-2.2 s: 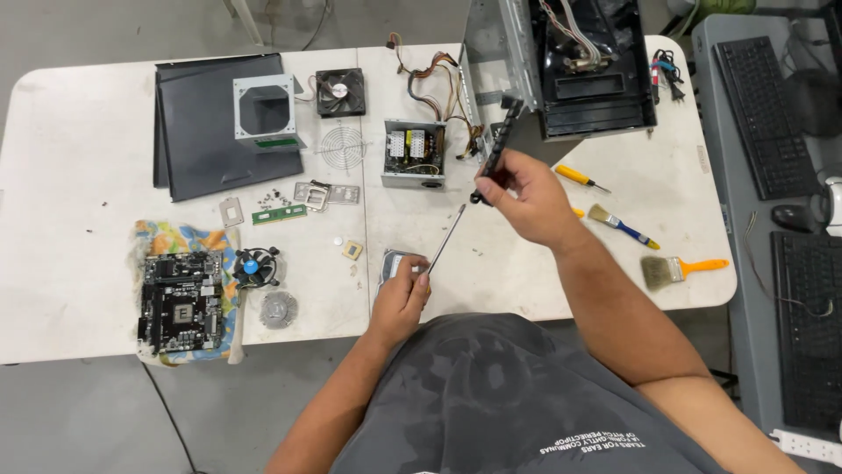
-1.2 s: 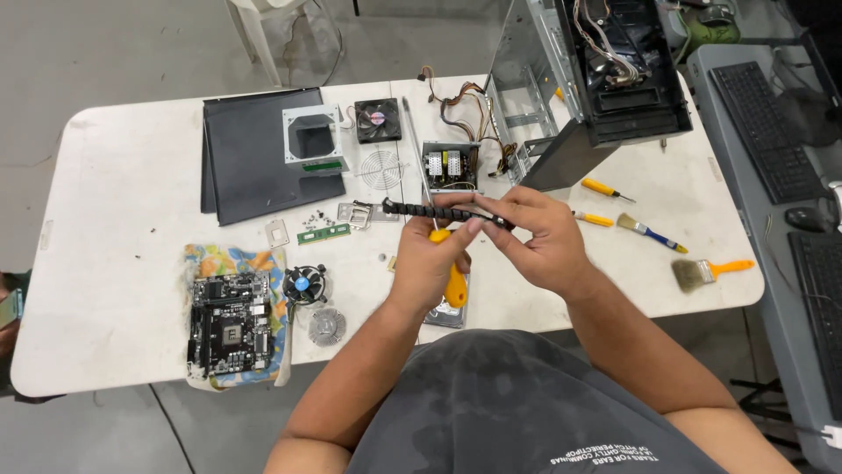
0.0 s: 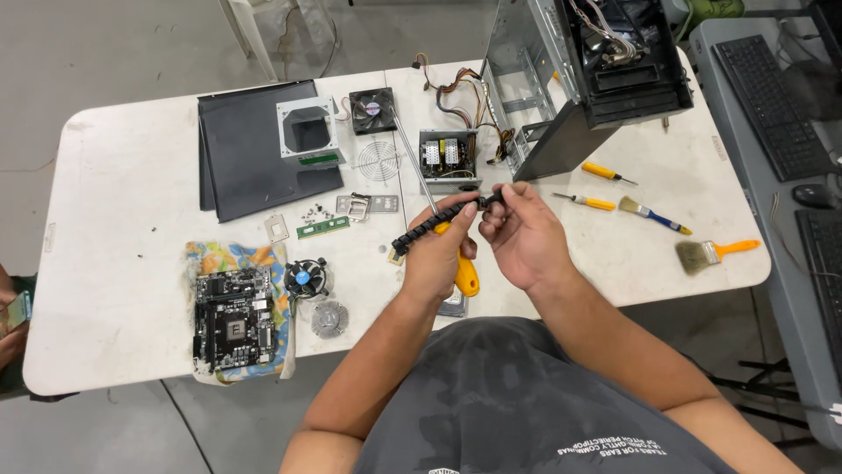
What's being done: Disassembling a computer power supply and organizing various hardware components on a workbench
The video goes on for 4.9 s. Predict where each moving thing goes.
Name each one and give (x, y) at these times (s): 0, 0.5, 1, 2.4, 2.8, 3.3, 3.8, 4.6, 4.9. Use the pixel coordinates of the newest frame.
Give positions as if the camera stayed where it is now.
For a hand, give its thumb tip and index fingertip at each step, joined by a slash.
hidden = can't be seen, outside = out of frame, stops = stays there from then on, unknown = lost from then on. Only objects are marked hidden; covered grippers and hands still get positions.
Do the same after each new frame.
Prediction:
black spiral cable wrap: (441, 219) (447, 223) (462, 231) (671, 229) (659, 196) (607, 196) (610, 183) (550, 181) (510, 192)
long yellow-handled screwdriver: (439, 224) (444, 229) (423, 233) (548, 231) (543, 234) (531, 229) (529, 202) (485, 228) (439, 221)
left hand: (473, 205)/(472, 193) (479, 215)/(477, 203) (423, 203)/(434, 196) (582, 217)/(574, 216) (572, 220)/(568, 205) (555, 220)/(551, 212) (567, 187)/(551, 187) (510, 201)/(496, 188) (457, 189)/(458, 194)
right hand: (505, 189)/(502, 192) (510, 202)/(484, 193) (482, 255)/(484, 235) (604, 222)/(599, 214) (599, 198)/(586, 207) (582, 186)/(561, 203) (554, 237)/(547, 220) (521, 190)/(523, 178) (510, 186)/(495, 187)

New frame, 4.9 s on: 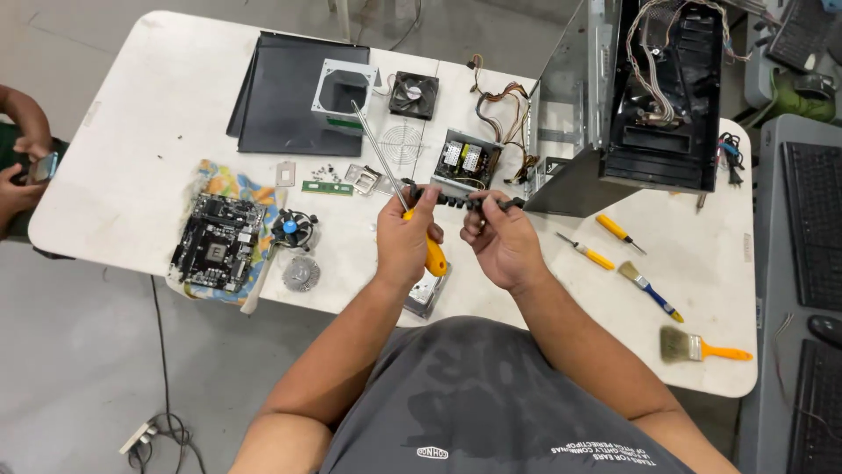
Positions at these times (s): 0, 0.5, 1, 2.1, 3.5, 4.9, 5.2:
black spiral cable wrap: (459, 201) (491, 221) (522, 265) (662, 272) (684, 250) stops
long yellow-handled screwdriver: (407, 212) (438, 210) (493, 249) (516, 299) (580, 341) (643, 274) (645, 262)
black case front panel with wires: (664, 90) (664, 90) (664, 90) (664, 90) (664, 90) (453, 181) (371, 190)
left hand: (432, 187)/(434, 193) (468, 189)/(471, 206) (527, 240)/(522, 243) (541, 294)/(536, 288) (608, 233)/(604, 225) (339, 248)/(350, 220) (279, 285)/(289, 256)
right hand: (486, 202)/(472, 199) (501, 225)/(499, 214) (542, 267)/(539, 256) (667, 272)/(666, 261) (562, 339)/(562, 338) (646, 288)/(653, 290) (643, 280)/(657, 274)

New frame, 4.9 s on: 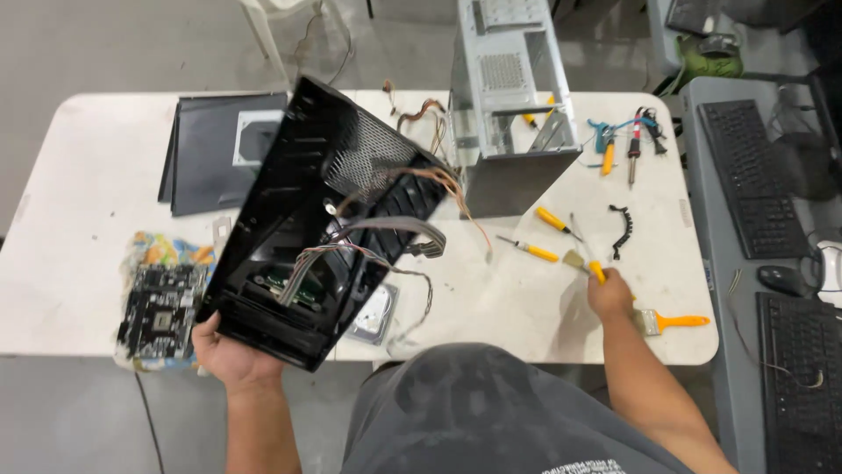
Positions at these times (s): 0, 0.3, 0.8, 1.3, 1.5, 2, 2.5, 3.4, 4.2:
black case front panel with wires: (326, 224) (243, 250) outside (92, 126) (156, 139) (189, 145) (188, 174) stops
left hand: (216, 314)/(230, 282) (160, 363)/(172, 330) outside (66, 198)/(74, 176) (116, 195)/(129, 176) (161, 196)/(170, 199) (296, 220)/(297, 206) (381, 226)/(377, 207) (342, 383)/(343, 381)
right hand: (592, 276)/(601, 275) (589, 267)/(602, 258) (544, 285)/(568, 270) (521, 368)/(524, 362) (517, 423)/(520, 419) (507, 407)/(507, 415) (506, 302)/(511, 303) (539, 279)/(539, 276) (440, 292)/(444, 290)

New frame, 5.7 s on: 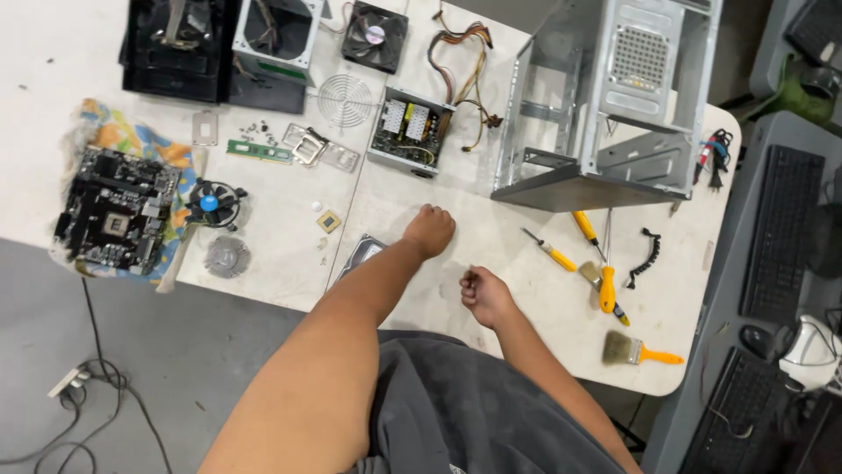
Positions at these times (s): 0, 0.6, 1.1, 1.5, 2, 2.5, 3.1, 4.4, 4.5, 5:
long yellow-handled screwdriver: (608, 266) (608, 266) (608, 266) (608, 266) (608, 266) (608, 266) (608, 266) (623, 302) (616, 305) (605, 327)
silver hard drive: (363, 258) (363, 258) (363, 258) (363, 258) (363, 258) (376, 279) (372, 283) (286, 284) (270, 274) (270, 274)
small screws: hidden (395, 259) (300, 140) (261, 129) hidden hidden hidden hidden hidden hidden
left hand: (445, 230)/(441, 230) (390, 270)/(383, 248) (247, 366)/(248, 371) (237, 370)/(243, 376) (257, 338)/(249, 352) (383, 307)/(398, 285) (388, 337)/(425, 280) (332, 273)/(322, 250) (333, 250)/(316, 235) (331, 210)/(309, 205)
right hand: (470, 268)/(467, 277) (399, 243)/(392, 250) (287, 137)/(282, 142) (239, 113)/(240, 129) (342, 163)/(336, 176) (482, 344)/(472, 341) (589, 317)/(586, 313) (611, 328)/(631, 319) (604, 329)/(624, 322) (593, 345)/(605, 342)

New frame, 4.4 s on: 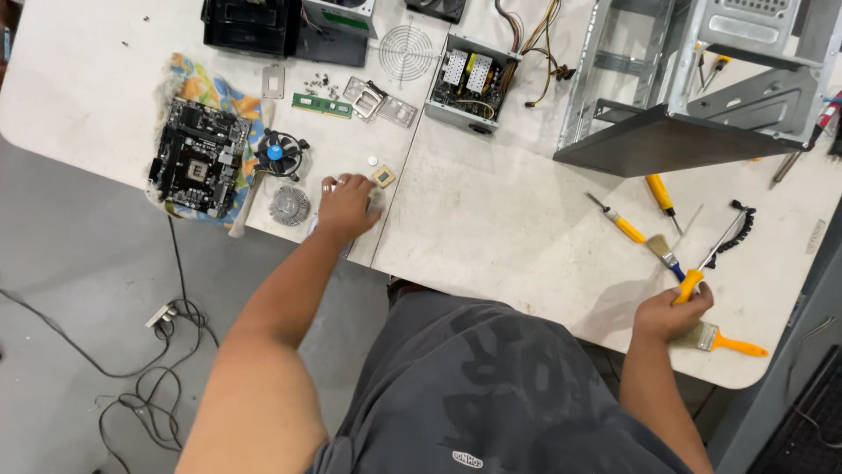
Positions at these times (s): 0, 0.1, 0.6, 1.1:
long yellow-handled screwdriver: (699, 270) (690, 272) (672, 297) (648, 296)
silver hard drive: (338, 224) (324, 212) stops
silver coin cell battery: (372, 161) (372, 161) (363, 155) (353, 149)
left hand: (382, 213)/(373, 190) (384, 191)/(368, 175) (384, 151)/(363, 145) (355, 156)/(350, 143)
right hand: (681, 294)/(707, 286) (672, 296)/(698, 288) (657, 314)/(672, 312) (637, 315)/(646, 313)

